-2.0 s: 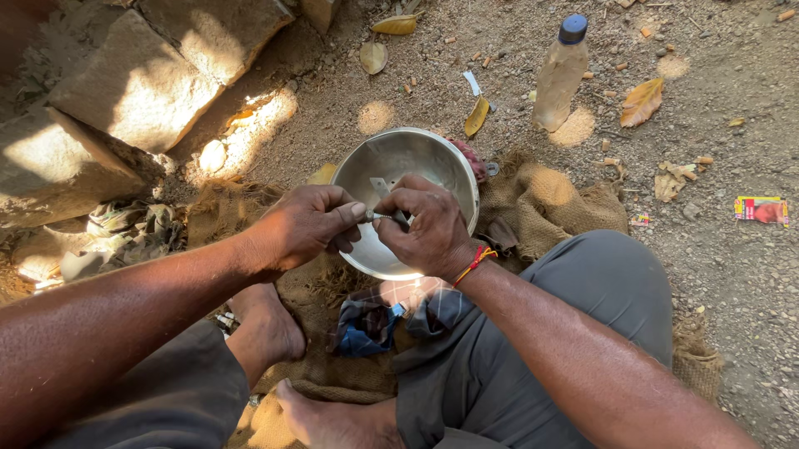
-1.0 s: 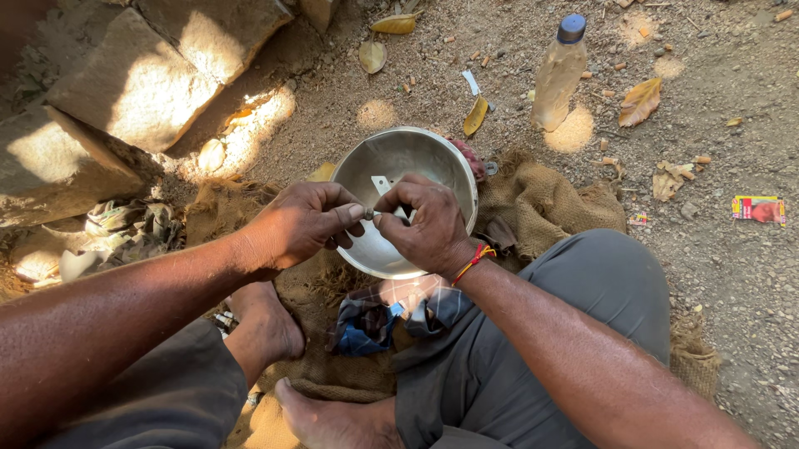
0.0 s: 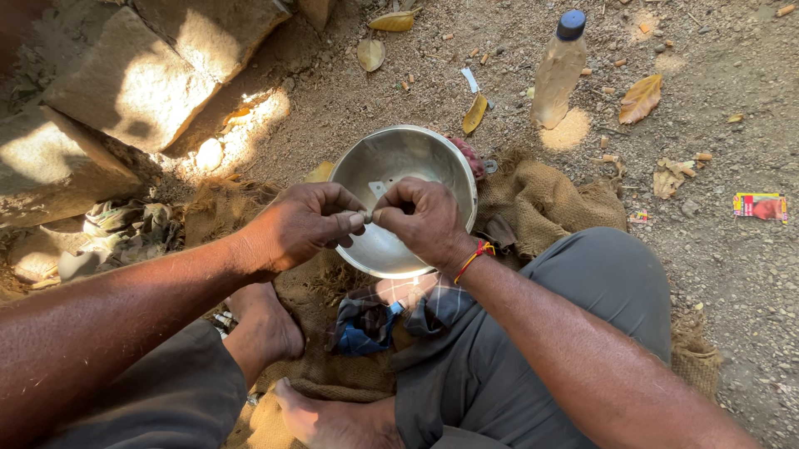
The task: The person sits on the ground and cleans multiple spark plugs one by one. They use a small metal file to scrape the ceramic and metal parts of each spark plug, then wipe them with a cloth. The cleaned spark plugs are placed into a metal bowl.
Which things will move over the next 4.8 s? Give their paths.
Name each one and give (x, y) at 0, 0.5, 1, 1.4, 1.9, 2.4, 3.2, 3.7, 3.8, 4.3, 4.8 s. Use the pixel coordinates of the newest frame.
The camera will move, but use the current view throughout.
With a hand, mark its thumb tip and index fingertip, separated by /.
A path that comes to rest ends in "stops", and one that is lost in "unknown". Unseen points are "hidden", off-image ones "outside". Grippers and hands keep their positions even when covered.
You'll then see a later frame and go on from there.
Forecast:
white ceramic spark plug: (367, 218) (354, 209) (352, 206) (354, 208) (356, 205) (356, 206) (360, 211) (358, 209) (359, 209) (369, 226) (358, 209)
small flat metal file: (381, 193) (386, 205) (381, 221) (381, 221) (381, 218) (379, 217) (384, 220) (383, 221) (383, 221) (388, 213) (378, 204)
left hand: (361, 219)/(360, 223) (350, 214)/(347, 208) (348, 215)/(346, 206) (351, 215)/(347, 206) (357, 208)/(350, 208) (360, 199)/(349, 216) (360, 207)/(354, 212) (358, 206)/(354, 203) (358, 205)/(353, 202) (368, 237)/(368, 227) (352, 217)/(360, 218)
right hand: (377, 216)/(384, 217) (383, 217)/(387, 184) (376, 225)/(375, 197) (376, 224)/(374, 199) (372, 216)/(373, 189) (373, 217)/(375, 192) (374, 215)/(372, 207) (376, 214)/(375, 213) (376, 213)/(375, 213) (378, 205)/(381, 208) (380, 213)/(376, 189)

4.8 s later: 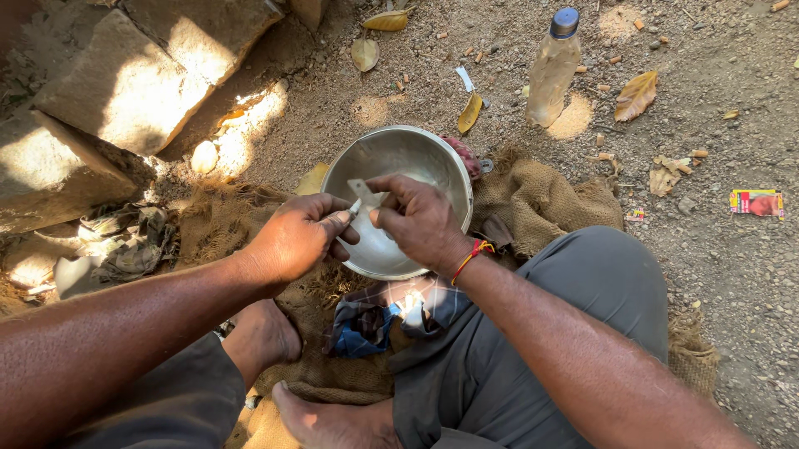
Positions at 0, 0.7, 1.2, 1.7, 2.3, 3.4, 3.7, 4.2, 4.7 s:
white ceramic spark plug: (353, 210) (353, 214) (350, 215) (350, 220) (352, 216) (353, 219) (352, 217) (352, 219) (353, 226)
left hand: (347, 218)/(355, 219) (350, 217)/(358, 225) (348, 212)/(355, 228) (348, 220)/(356, 231) (352, 217)/(360, 227) (350, 220)/(358, 228) (347, 215)/(354, 232) (346, 215)/(353, 236) (351, 231)/(363, 233)
right hand: (375, 213)/(371, 189) (377, 219)/(361, 185) (372, 230)/(357, 191) (372, 226)/(357, 192) stops

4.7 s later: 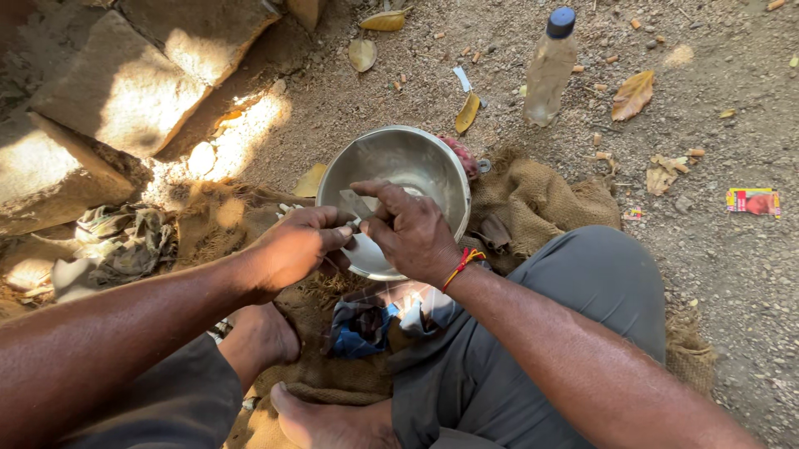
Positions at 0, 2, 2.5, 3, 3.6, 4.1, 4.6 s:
white ceramic spark plug: (351, 227) (325, 214) (334, 235) (342, 230) (329, 221) (341, 231) (341, 229)
small flat metal file: (363, 211) (491, 158) stops
blue plaid cloth: (388, 317) (388, 317) (388, 317) (387, 335) (364, 314) (377, 285) (382, 285)
left hand: (349, 232)/(361, 235) (309, 220)/(323, 225) (318, 235)/(329, 238) (323, 222)/(328, 232) (318, 197)/(315, 238) (339, 209)/(335, 245) (343, 211)/(329, 250)
right hand: (367, 224)/(358, 188) (396, 287)/(388, 266) (353, 316)/(356, 315) (361, 338)/(364, 331) (358, 266)/(367, 263) (352, 245)/(358, 227) (355, 229)/(364, 216)

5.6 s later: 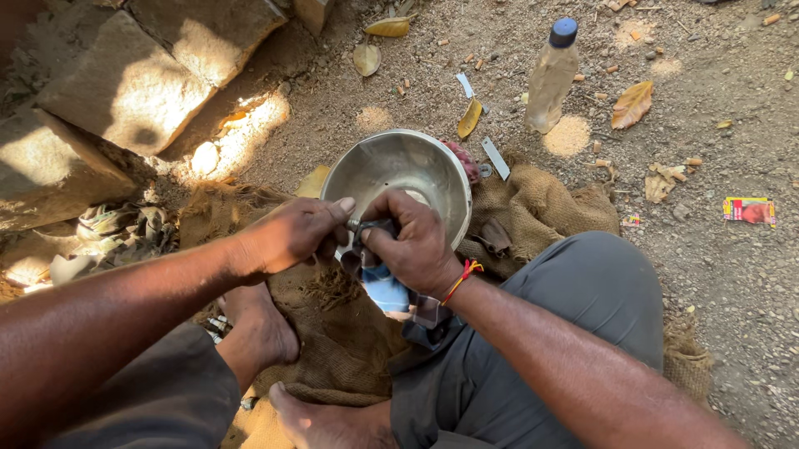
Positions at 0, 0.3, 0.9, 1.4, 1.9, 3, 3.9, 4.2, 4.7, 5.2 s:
white ceramic spark plug: (353, 226) (362, 228) (357, 231) (363, 236) (363, 198) (359, 197) (363, 198) (361, 200) stops
blue plaid cloth: (393, 284) (399, 284) (397, 283) (403, 284) (395, 337) stops
left hand: (349, 205)/(343, 246) (356, 211)/(355, 238) (351, 215)/(342, 251) (358, 244)/(358, 230) (342, 191)/(352, 224) (335, 195)/(341, 191) (348, 205)/(351, 195) stops
right hand: (369, 230)/(370, 226) (373, 226)/(375, 224) (369, 229)/(375, 225) (379, 230)/(375, 232) (352, 256)/(346, 234) (386, 209)/(372, 191) (392, 185)/(384, 211) (381, 196)/(376, 208) (378, 198)/(373, 213) (376, 203)/(373, 215)

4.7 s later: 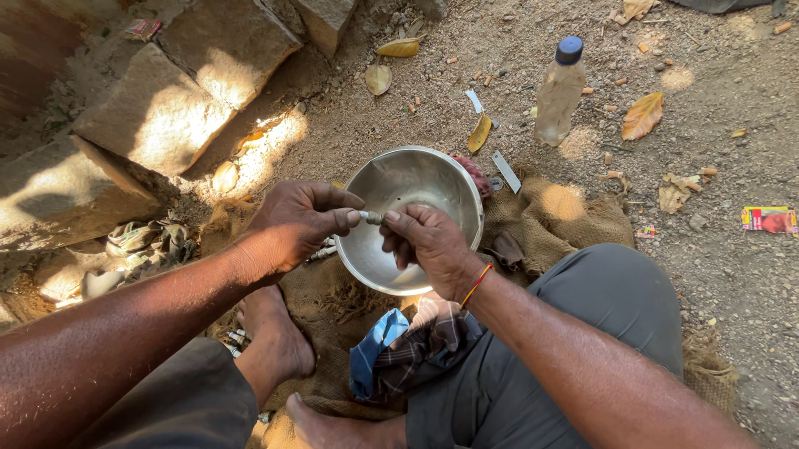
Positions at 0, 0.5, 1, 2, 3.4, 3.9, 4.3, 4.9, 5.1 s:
white ceramic spark plug: (371, 217) (370, 219) (368, 230) (364, 243) (369, 236) (367, 237) (369, 232) (366, 234) (372, 227)
left hand: (358, 216)/(361, 209) (358, 220)/(359, 210) (365, 228)/(366, 220) (368, 227)/(361, 252) (373, 223)/(368, 246) (368, 220)/(364, 243) (366, 214)/(365, 242) (373, 224)/(367, 240) (375, 226)/(368, 240)
right hand: (390, 213)/(385, 227) (389, 218)/(385, 230) (371, 254)/(383, 242) (357, 281)/(364, 205) (354, 272)/(377, 206) (354, 272)/(376, 206) (354, 269)/(376, 206) (355, 272)/(374, 197) (363, 258)/(380, 206)

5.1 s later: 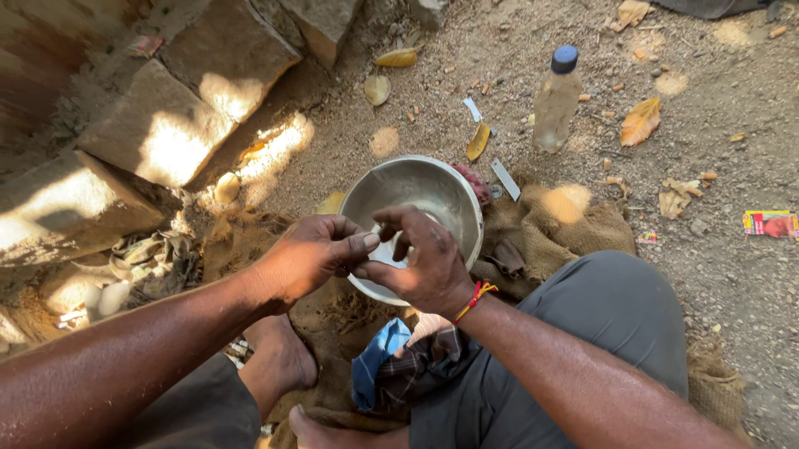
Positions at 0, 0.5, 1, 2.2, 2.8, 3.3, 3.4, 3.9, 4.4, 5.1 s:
white ceramic spark plug: (371, 239) (364, 256) (363, 260) (363, 256) (363, 254) (364, 251) (364, 249) (360, 256) (359, 258) (364, 239)
left hand: (374, 238)/(368, 252) (374, 241)/(366, 247) (378, 242)/(369, 255) (371, 233)/(367, 248) (367, 227)/(367, 249) (368, 224)/(366, 248) (366, 223)/(368, 250) (373, 232)/(368, 248) (371, 233)/(363, 251) (341, 231)/(363, 234)
right hand: (362, 271)/(379, 219) (359, 284)/(385, 233) (350, 297)/(369, 213) (351, 284)/(374, 217) (350, 286)/(373, 217) (351, 285)/(374, 219) (351, 284)/(373, 218) (350, 286)/(369, 220) (352, 287)/(367, 214) (376, 247)/(372, 241)

